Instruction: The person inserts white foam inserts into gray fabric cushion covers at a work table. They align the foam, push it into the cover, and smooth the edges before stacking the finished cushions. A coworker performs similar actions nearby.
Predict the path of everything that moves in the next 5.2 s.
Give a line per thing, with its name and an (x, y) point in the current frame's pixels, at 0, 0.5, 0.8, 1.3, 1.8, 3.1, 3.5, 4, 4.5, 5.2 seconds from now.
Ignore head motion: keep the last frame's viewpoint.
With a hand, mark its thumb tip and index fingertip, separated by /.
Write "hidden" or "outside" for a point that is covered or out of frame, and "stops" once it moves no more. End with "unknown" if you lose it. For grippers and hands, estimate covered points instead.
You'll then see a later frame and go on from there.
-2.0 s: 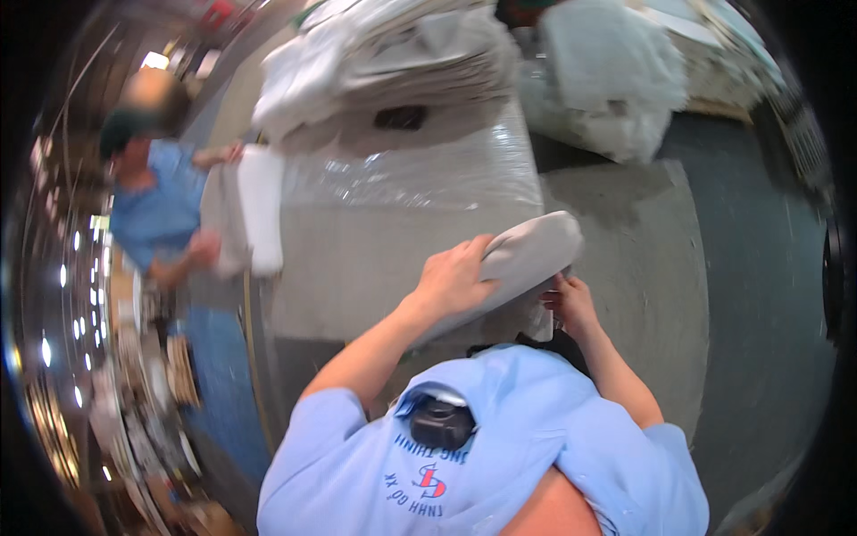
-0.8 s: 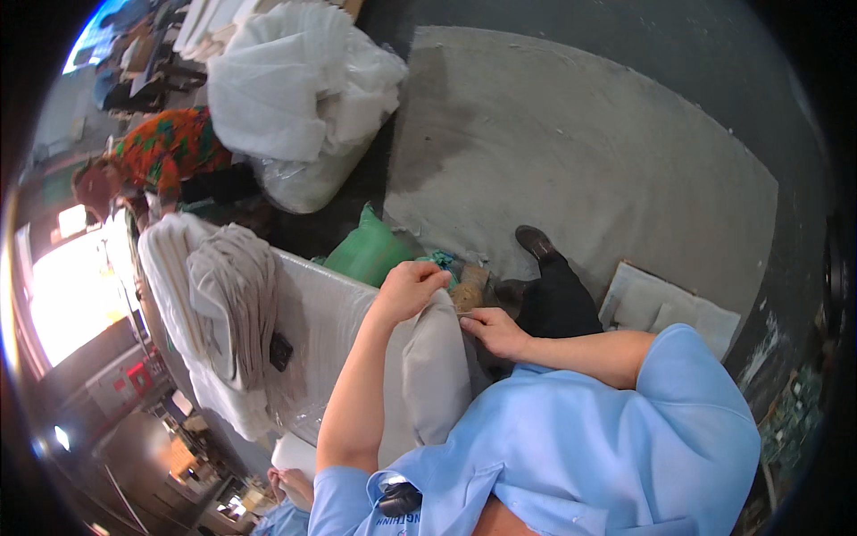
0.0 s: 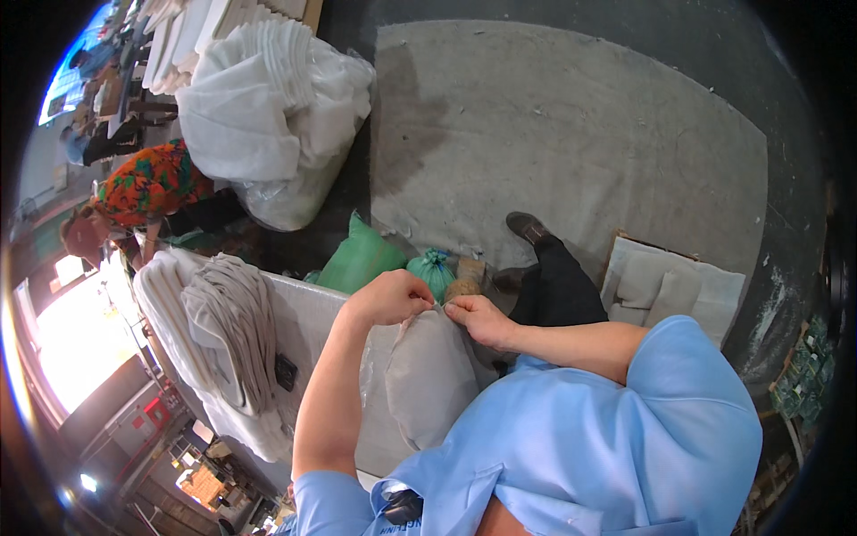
gray fabric-covered foam cushion: (431, 378) (438, 370) (455, 341) (476, 331) (508, 322) (505, 335) (463, 340) (470, 335) (461, 335) (508, 327)
left hand: (427, 306)/(427, 301) (443, 294)/(435, 294) (460, 246)/(457, 258) (457, 247)/(459, 260) (463, 236)/(462, 253) (450, 267)/(453, 279) (425, 274)/(430, 282) (384, 262)/(385, 253) (412, 299)/(423, 275) (441, 286)/(462, 275)
right hand: (443, 307)/(441, 320) (449, 297)/(447, 314) (474, 256)/(464, 271) (467, 252)/(461, 264) (469, 244)/(464, 265) (455, 265)/(458, 278) (469, 225)/(454, 244) (432, 240)/(433, 285) (445, 210)/(420, 222) (428, 254)/(438, 265)

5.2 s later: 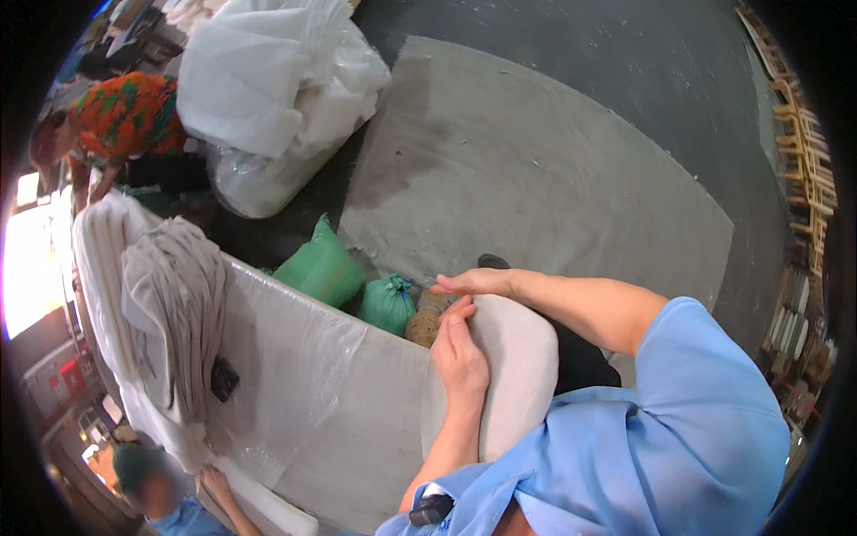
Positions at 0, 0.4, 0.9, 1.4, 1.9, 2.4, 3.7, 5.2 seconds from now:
gray fabric-covered foam cushion: (509, 368) (488, 375) (443, 386) (425, 392) (425, 394) (437, 398) (443, 400) (415, 424)
left hand: (455, 314)/(473, 306) (414, 377)/(408, 371) (414, 419)/(397, 410) (396, 443)/(393, 442) (404, 439)/(413, 434) (409, 437)/(424, 434) (397, 432)/(408, 426) (435, 480)/(431, 464)
right hand: (433, 277)/(429, 291) (450, 283)/(454, 270) (392, 374)/(359, 332) (384, 375)/(371, 356) (354, 373)/(365, 359) (359, 369)/(369, 355) (349, 368)/(360, 359) (343, 329)/(337, 293)

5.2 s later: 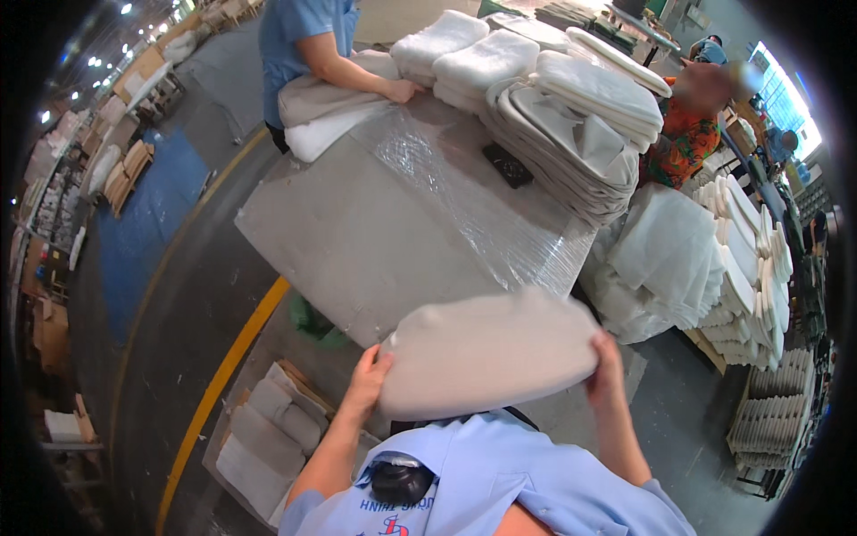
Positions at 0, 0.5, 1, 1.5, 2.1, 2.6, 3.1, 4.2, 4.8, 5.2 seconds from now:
gray fabric-covered foam cushion: (487, 354) (575, 289) (490, 351) (472, 380) (477, 385) (470, 392) (471, 388) (478, 381) (473, 387) (473, 389)
right hand: (597, 334)/(594, 325) (609, 341)/(620, 307) (522, 387)/(511, 343) (470, 403)/(449, 378) (511, 329)/(505, 322) (501, 337)/(497, 334) (494, 323)/(498, 327) (531, 373)/(559, 347) (533, 348)/(558, 352) (537, 344)/(552, 358)

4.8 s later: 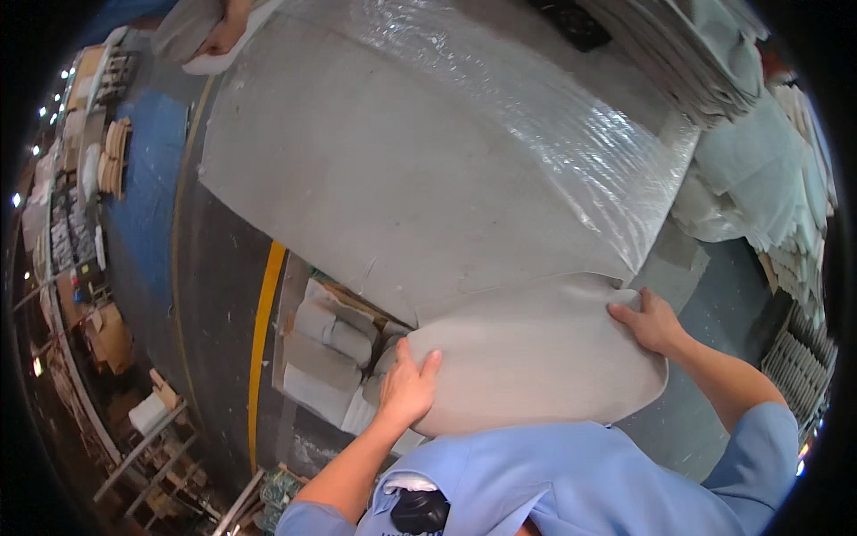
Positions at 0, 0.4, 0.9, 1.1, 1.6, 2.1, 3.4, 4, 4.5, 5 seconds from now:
gray fabric-covered foam cushion: (533, 355) (533, 354) (532, 354) (532, 341) (510, 271) (522, 243) (534, 277) (559, 257) (569, 262) (569, 247)
left hand: (432, 356)/(394, 345) (432, 338)/(411, 338) (414, 317)/(421, 329) (390, 278)/(400, 273) (319, 83)/(376, 56) (378, 85)/(425, 56) outside/(568, 22) (476, 118)/(514, 116) (528, 192)/(569, 213) (508, 83)/(552, 115)
right hand: (612, 306)/(638, 301) (616, 293)/(630, 306) (612, 289)/(616, 302) (642, 287)/(639, 290) (533, 398)/(574, 338) (582, 297)/(561, 287) (466, 121)/(461, 115) (541, 150)/(535, 146) (579, 164)/(572, 162) (570, 159)/(567, 155)

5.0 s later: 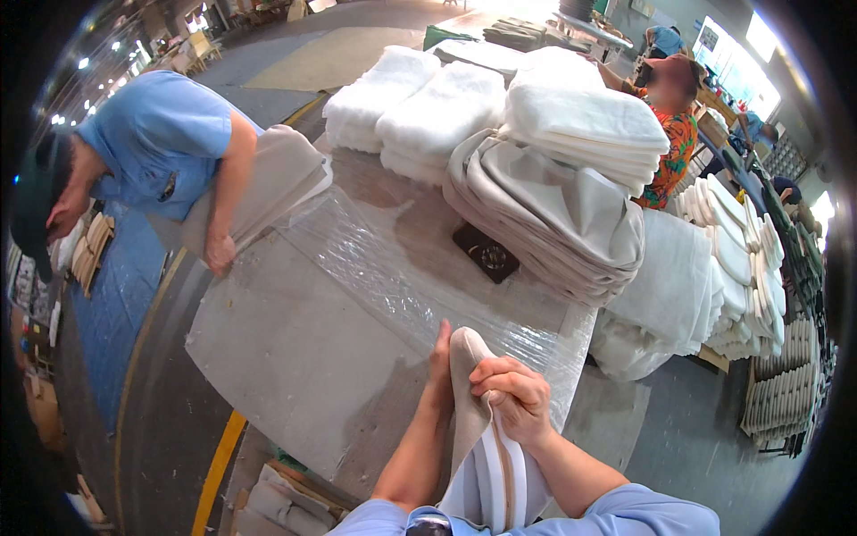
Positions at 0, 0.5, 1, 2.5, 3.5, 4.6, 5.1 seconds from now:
gray fabric-covered foam cushion: (490, 440) (494, 435) (487, 451) (482, 465) (512, 452) (605, 511) (602, 531)
left hand: (443, 322)/(476, 344) (455, 304)/(487, 341) (454, 301)/(483, 320) (402, 530)/(387, 514) outside/(480, 531) outside/(599, 485) outside/(601, 527)
right hand: (478, 393)/(476, 390) (482, 386)/(478, 384) (477, 370)/(468, 359) (607, 375)/(576, 379) (587, 323)/(558, 319) (648, 385)/(627, 371) (670, 404)/(627, 413)

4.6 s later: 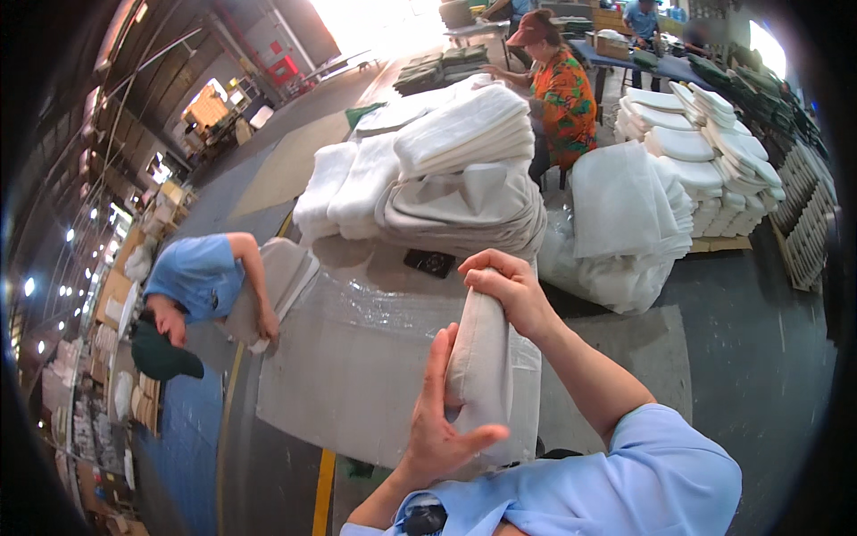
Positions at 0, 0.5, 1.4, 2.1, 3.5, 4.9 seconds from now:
gray fabric-covered foam cushion: (482, 364) (496, 385) (462, 425) (478, 417) (527, 400) (457, 410)
left hand: (498, 429)/(436, 333) (501, 434)/(464, 368) (439, 467)/(412, 417) (448, 390)/(466, 348) (525, 325)/(536, 314) (425, 453)/(396, 385)
right hand: (473, 274)/(464, 274) (493, 277)/(477, 298) (515, 360)/(473, 368) (529, 332)/(493, 275) (588, 292)/(521, 333) (462, 359)/(459, 354)

